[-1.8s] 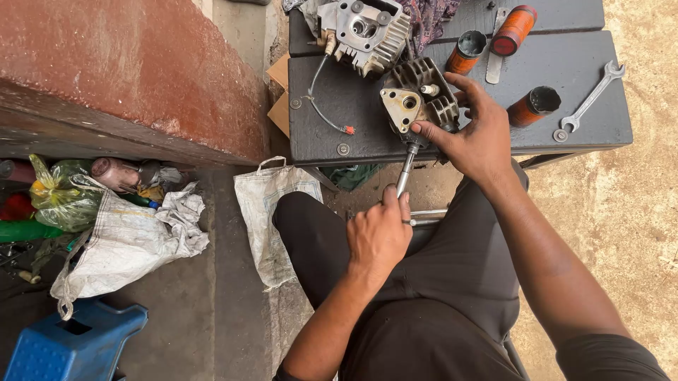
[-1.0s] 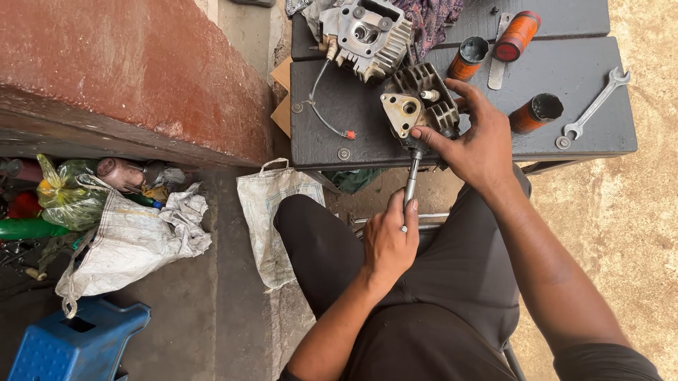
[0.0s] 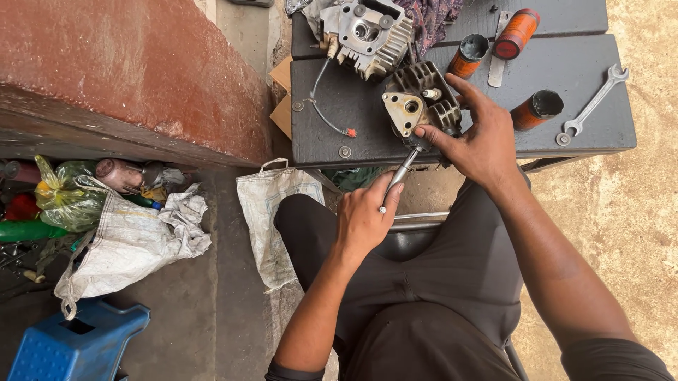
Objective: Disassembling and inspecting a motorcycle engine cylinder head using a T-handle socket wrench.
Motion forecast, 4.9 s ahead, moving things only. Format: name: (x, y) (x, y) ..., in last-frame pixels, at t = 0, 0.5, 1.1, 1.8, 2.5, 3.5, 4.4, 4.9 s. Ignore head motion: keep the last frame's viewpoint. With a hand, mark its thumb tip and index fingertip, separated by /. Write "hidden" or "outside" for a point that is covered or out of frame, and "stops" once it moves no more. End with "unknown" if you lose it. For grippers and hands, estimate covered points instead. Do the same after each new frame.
silver open-end spanner: (595, 99) (595, 99) (595, 99) (610, 144) (443, 182) (436, 177) (429, 184) (428, 192)
left hand: (400, 185)/(397, 178) (396, 190)/(410, 188) (404, 198)/(407, 192) (407, 198)/(408, 189) (405, 199)/(403, 188) (354, 207)/(368, 207) (380, 197)/(395, 192) (362, 200)/(384, 203)
right hand: (413, 132)/(451, 71) (417, 139)/(448, 77) (563, 128)/(580, 117) (593, 175)/(607, 157) (457, 211)/(455, 184) (444, 202)/(445, 176) (433, 204)/(433, 182) (434, 173)/(429, 191)

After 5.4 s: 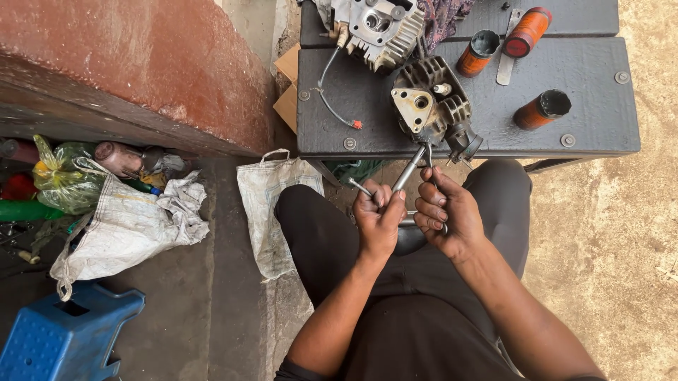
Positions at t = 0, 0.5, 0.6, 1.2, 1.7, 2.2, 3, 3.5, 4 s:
T-handle socket wrench: (404, 177) (404, 179) (404, 180) (396, 182) (370, 207) (370, 207) (393, 185) (400, 178) (401, 179)
silver open-end spanner: (433, 180) (437, 178) (440, 180) (635, 129) (618, 106) (601, 83) stops
left hand: (403, 194)/(382, 203) (406, 193)/(388, 210) (405, 193)/(388, 210) (397, 216)/(398, 219) (288, 222)/(273, 153) (319, 216)/(335, 133) (295, 210)/(383, 139) (373, 188)/(384, 180) (382, 186)/(407, 191)
right hand: (439, 169)/(430, 176) (441, 169)/(436, 177) (446, 172)/(438, 183) (620, 133)/(661, 111) (542, 115)/(550, 98) (393, 188)/(369, 132) (387, 272)/(380, 164) (432, 144)/(477, 80) (410, 148)/(468, 79)

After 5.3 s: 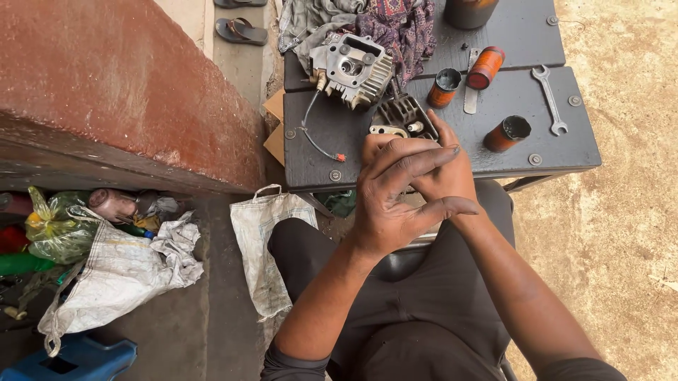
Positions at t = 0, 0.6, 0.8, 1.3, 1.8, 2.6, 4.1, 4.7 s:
dark finned cylinder head with spark plug: (405, 120) (404, 142) (403, 143) stops
left hand: (472, 215)/(450, 152) (404, 270)/(396, 250) (373, 259)/(371, 256) (385, 266)/(372, 259) (384, 269)/(381, 231) (359, 244)/(352, 214) (392, 283)/(397, 243) (374, 265)/(373, 228)
right hand: (401, 165)/(431, 112) (386, 186)/(432, 119) (388, 183)/(434, 116) (387, 180)/(433, 112) (382, 187)/(435, 105) stops

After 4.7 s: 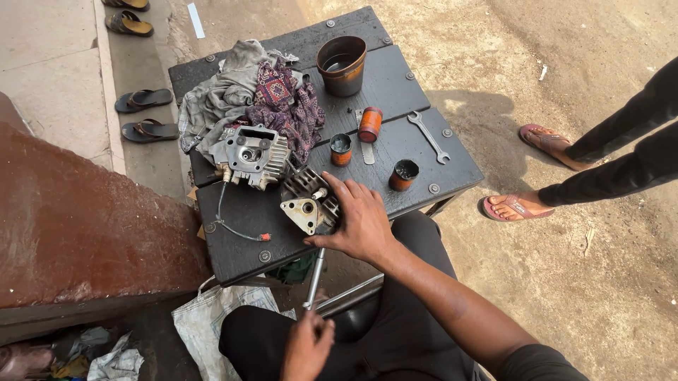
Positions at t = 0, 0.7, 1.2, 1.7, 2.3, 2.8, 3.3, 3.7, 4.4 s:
left hand: (331, 324)/(320, 286) (339, 328)/(333, 294) (317, 331)/(304, 298) (328, 328)/(316, 294) (294, 318)/(281, 291) (325, 323)/(309, 297) (328, 347)/(312, 303) (305, 317)/(289, 287) (308, 322)/(290, 287)

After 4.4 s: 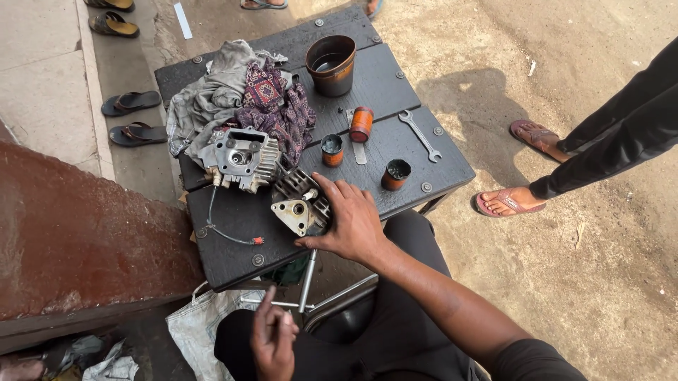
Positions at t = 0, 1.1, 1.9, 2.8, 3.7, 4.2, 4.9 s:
left hand: (305, 324)/(286, 290) (288, 317)/(278, 289) (302, 313)/(291, 285) (322, 339)/(315, 302) (330, 316)/(319, 283) (314, 316)/(304, 284) (285, 315)/(285, 294)

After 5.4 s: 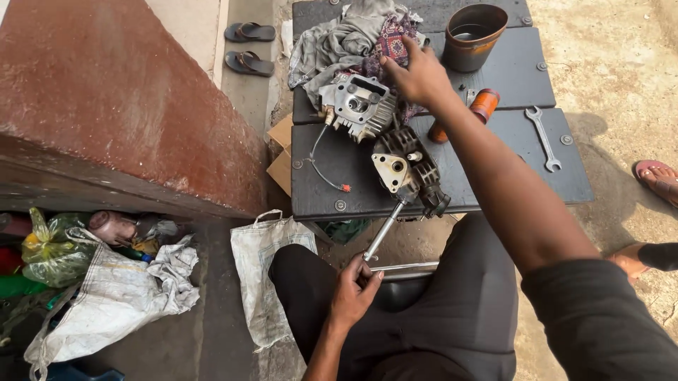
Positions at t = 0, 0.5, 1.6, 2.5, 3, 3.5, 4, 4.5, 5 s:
T-handle socket wrench: (382, 232) (382, 234) (375, 230) (387, 202) stops
purple patterned rag: (390, 48) (394, 62) (410, 97) stops
small folded white cloth: hidden hidden hidden (412, 254) (403, 232) (410, 231) (411, 243) (409, 237) (409, 249)
left hand: (381, 273)/(377, 258) (375, 279)/(369, 256) (366, 268)/(358, 240) (411, 256)/(408, 240) (395, 232)/(361, 199) (409, 249)/(394, 230) (407, 251)/(395, 223) (398, 244)/(397, 229) (395, 254)/(391, 243)
right hand: (384, 59)/(409, 37) (391, 84)/(394, 77) outside (420, 268)/(420, 220) (421, 246)/(439, 228) (420, 245)/(415, 221) (425, 241)/(416, 232) (422, 252)/(428, 245) (493, 280)/(510, 254)

